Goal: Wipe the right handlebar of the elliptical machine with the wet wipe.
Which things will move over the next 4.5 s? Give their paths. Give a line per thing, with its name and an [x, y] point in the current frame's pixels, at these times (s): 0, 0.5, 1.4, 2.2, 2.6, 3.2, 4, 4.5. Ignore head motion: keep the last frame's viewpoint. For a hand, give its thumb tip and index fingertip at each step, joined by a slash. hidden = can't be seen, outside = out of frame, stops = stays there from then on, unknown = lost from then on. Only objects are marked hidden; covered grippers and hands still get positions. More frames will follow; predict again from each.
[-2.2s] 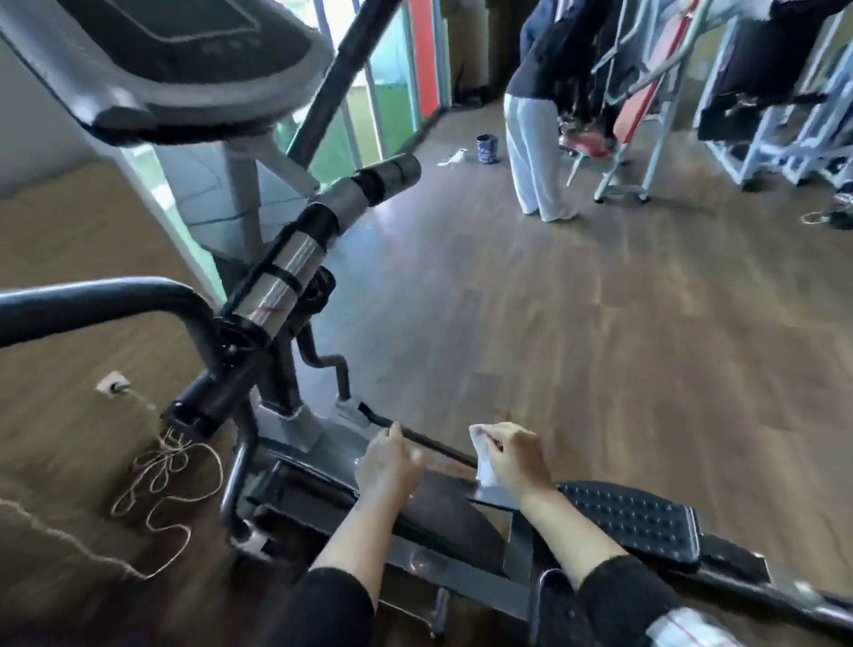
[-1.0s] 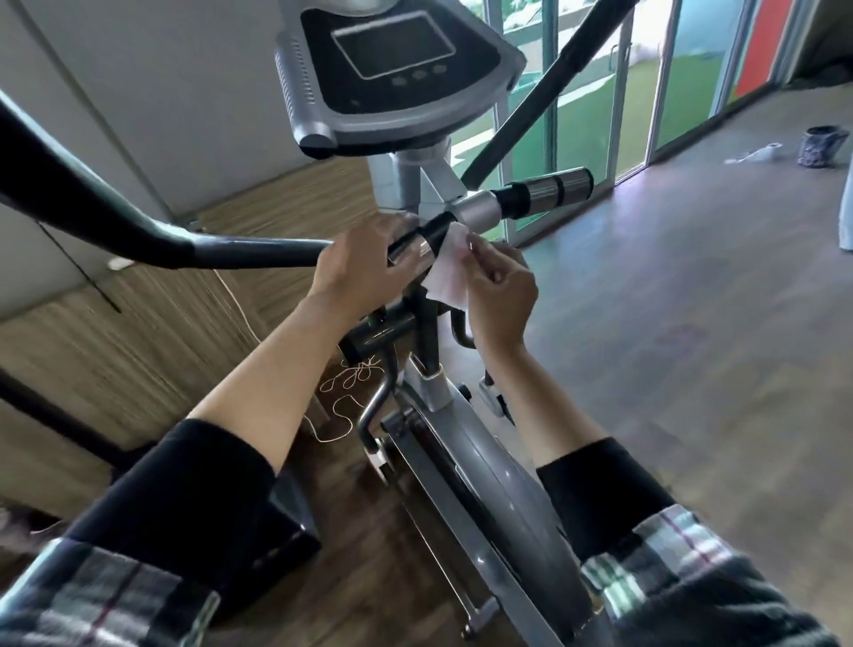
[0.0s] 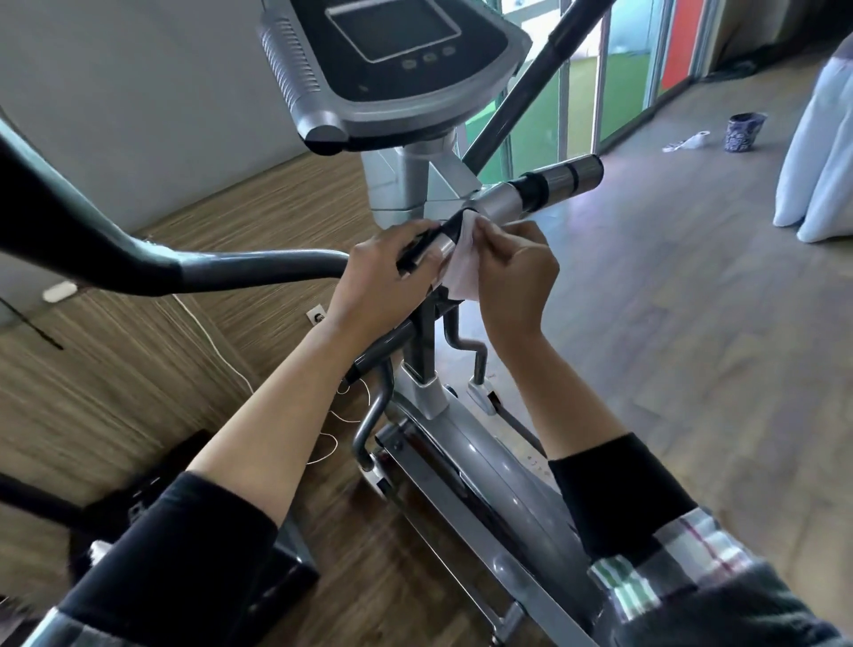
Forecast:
white wet wipe: [464, 259] [463, 250] [478, 242] [445, 291] [430, 303] [436, 300] [455, 236] [435, 254]
left hand: [440, 247]/[440, 222] [426, 244]/[439, 223] [422, 251]/[434, 227] [420, 253]/[435, 229] [417, 274]/[429, 252] [407, 276]/[425, 258] [404, 279]/[415, 258] [390, 285]/[403, 262]
right hand: [480, 227]/[480, 218] [473, 216]/[470, 232] [486, 209]/[497, 206] [462, 264]/[471, 252] [451, 279]/[460, 266] [454, 278]/[464, 263] [448, 253]/[461, 232] [428, 271]/[439, 243]

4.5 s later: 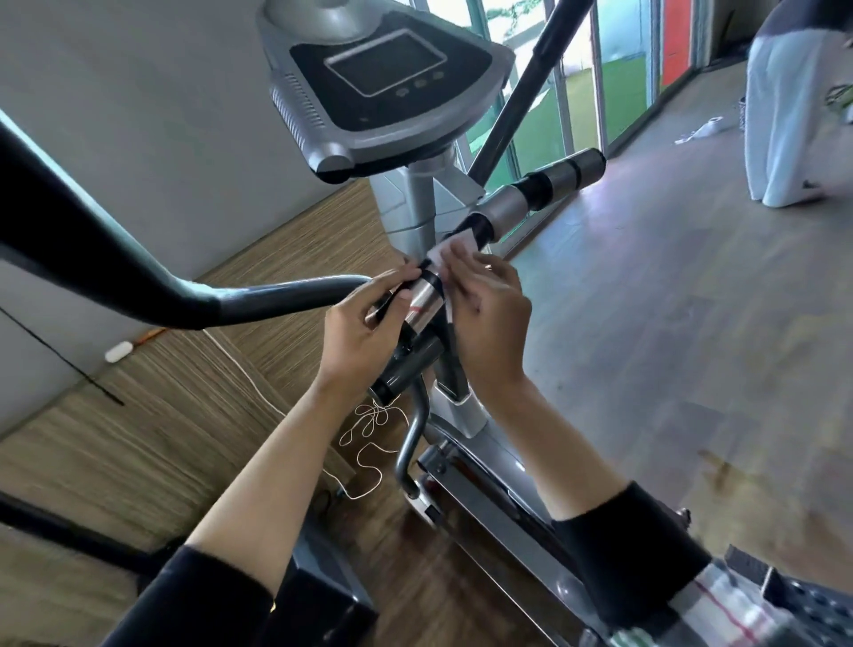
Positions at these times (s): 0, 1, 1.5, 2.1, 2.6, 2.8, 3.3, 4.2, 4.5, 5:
white wet wipe: [446, 257] [440, 282] [430, 299] [412, 304] [416, 285] [411, 313] [396, 329] [396, 337] [392, 346] [396, 455]
left hand: [408, 292]/[417, 269] [400, 309]/[400, 283] [391, 324]/[387, 294] [387, 324]/[384, 298] [383, 320]/[387, 295] [380, 317]/[388, 295] [380, 317]/[386, 296] [378, 328]/[385, 301] [383, 338]/[386, 303] [360, 462]/[360, 424]
right hand: [442, 274]/[449, 247] [440, 293]/[451, 267] [431, 310]/[444, 277] [413, 306]/[422, 280] [408, 273]/[418, 258] [400, 292]/[411, 275] [386, 307]/[401, 291] [387, 309]/[409, 287] [382, 334]/[404, 305] [391, 444]/[399, 428]

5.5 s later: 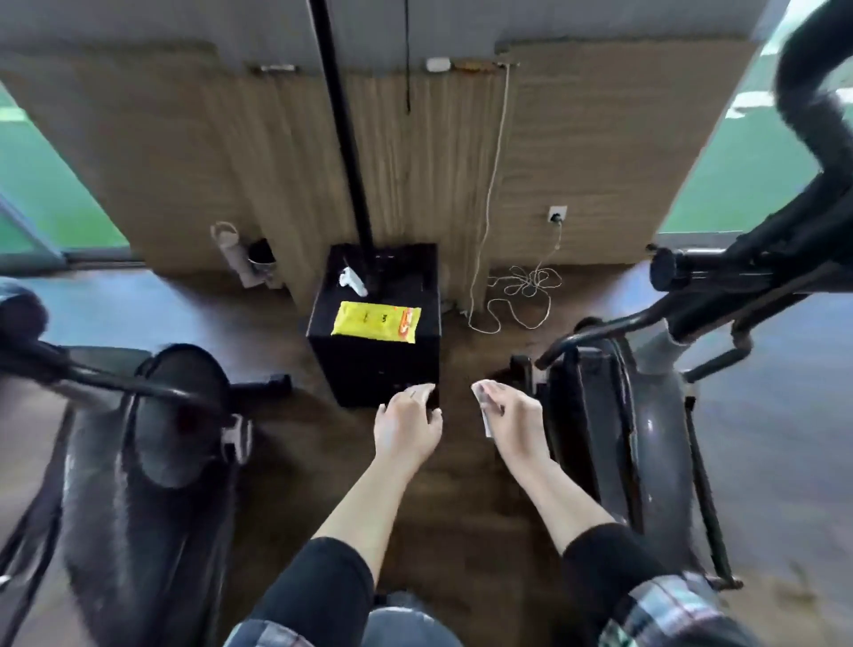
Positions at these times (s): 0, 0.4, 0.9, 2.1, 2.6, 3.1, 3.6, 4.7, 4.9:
white wet wipe: [484, 407] [318, 402] [100, 404] outside outside outside outside outside outside
left hand: [435, 407]/[430, 381] [269, 430]/[258, 407] [39, 456]/[8, 444] outside outside outside outside outside outside
right hand: [485, 390]/[479, 408] [339, 403]/[326, 408] [89, 392]/[89, 406] outside outside outside outside outside outside

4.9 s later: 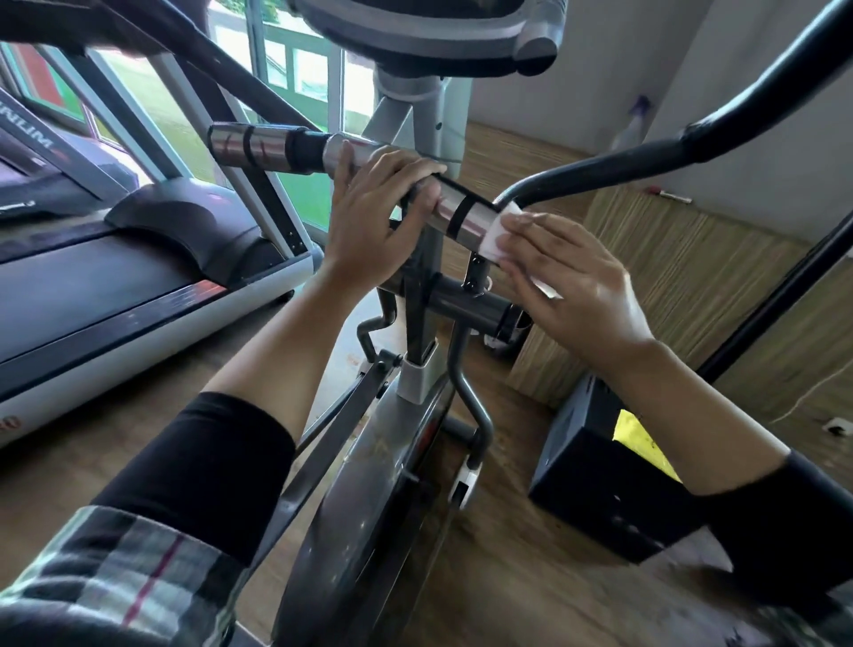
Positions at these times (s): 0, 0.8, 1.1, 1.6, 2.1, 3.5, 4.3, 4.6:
white wet wipe: [501, 236] [495, 244] [480, 255] [472, 235] [456, 212] [430, 207] [433, 227] [418, 213]
left hand: [425, 176]/[430, 165] [421, 179]/[431, 156] [412, 176]/[427, 157] [417, 181]/[431, 165] [392, 172]/[406, 149] stops
right hand: [512, 251]/[508, 228] [509, 266]/[500, 245] [495, 270]/[482, 249] [487, 247]/[479, 225] [460, 209]/[458, 182] [452, 228]/[431, 193] [475, 244]/[435, 214] [452, 233]/[423, 194]

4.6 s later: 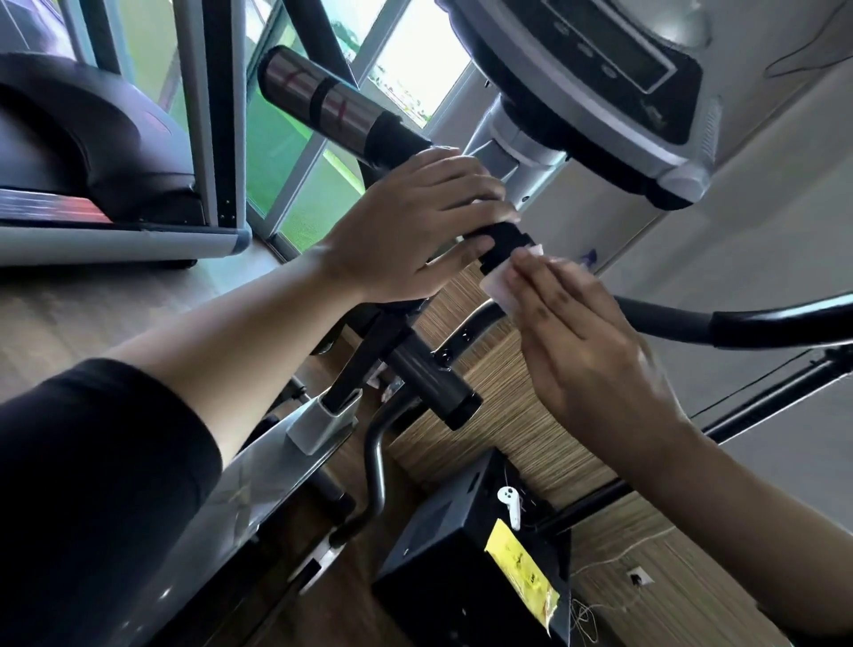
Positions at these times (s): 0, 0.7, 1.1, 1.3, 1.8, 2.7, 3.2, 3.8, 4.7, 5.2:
white wet wipe: [503, 282] [522, 271] [510, 253] [501, 240] [497, 238] [481, 249] [498, 219] [482, 221] [473, 207] [484, 219]
left hand: [492, 227]/[505, 206] [478, 197]/[492, 156] [423, 166]/[422, 134] [418, 172]/[423, 136] [421, 171]/[420, 138] stops
right hand: [530, 322]/[522, 265] [531, 279]/[531, 239] [516, 247]/[515, 223] [508, 229]/[509, 215] [504, 241]/[506, 223] [495, 281]/[488, 241] [508, 211]/[516, 200] [491, 194]/[494, 196] [486, 168]/[482, 154] [485, 188]/[487, 171]

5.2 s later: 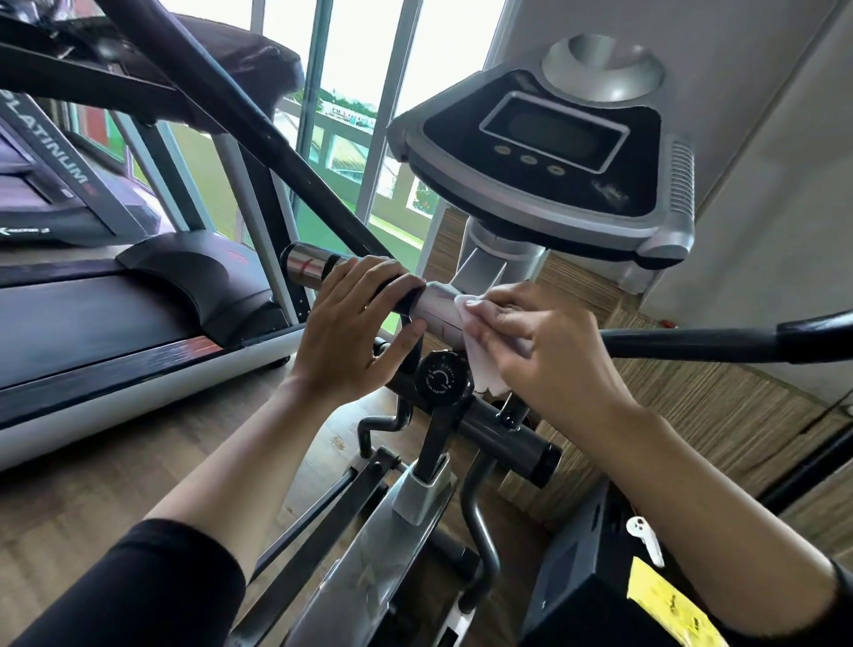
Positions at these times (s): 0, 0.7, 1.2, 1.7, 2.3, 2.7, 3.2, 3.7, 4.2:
white wet wipe: [477, 344] [460, 334] [471, 347] [468, 352] [448, 327] [450, 327] [427, 313] [417, 321] [447, 342]
left hand: [418, 312]/[412, 281] [417, 311]/[407, 281] [405, 305]/[406, 277] [408, 306]/[408, 273] [407, 307]/[408, 271] [394, 306]/[406, 274] [380, 295]/[404, 272] [374, 295]/[394, 263] [393, 333]/[398, 282]
right hand: [469, 321]/[469, 301] [451, 315]/[448, 297] [468, 334]/[458, 307] [463, 349]/[454, 318] [469, 366]/[444, 327] [471, 366]/[444, 329] [458, 365]/[440, 326] [447, 375]/[415, 319] [463, 362]/[445, 327]

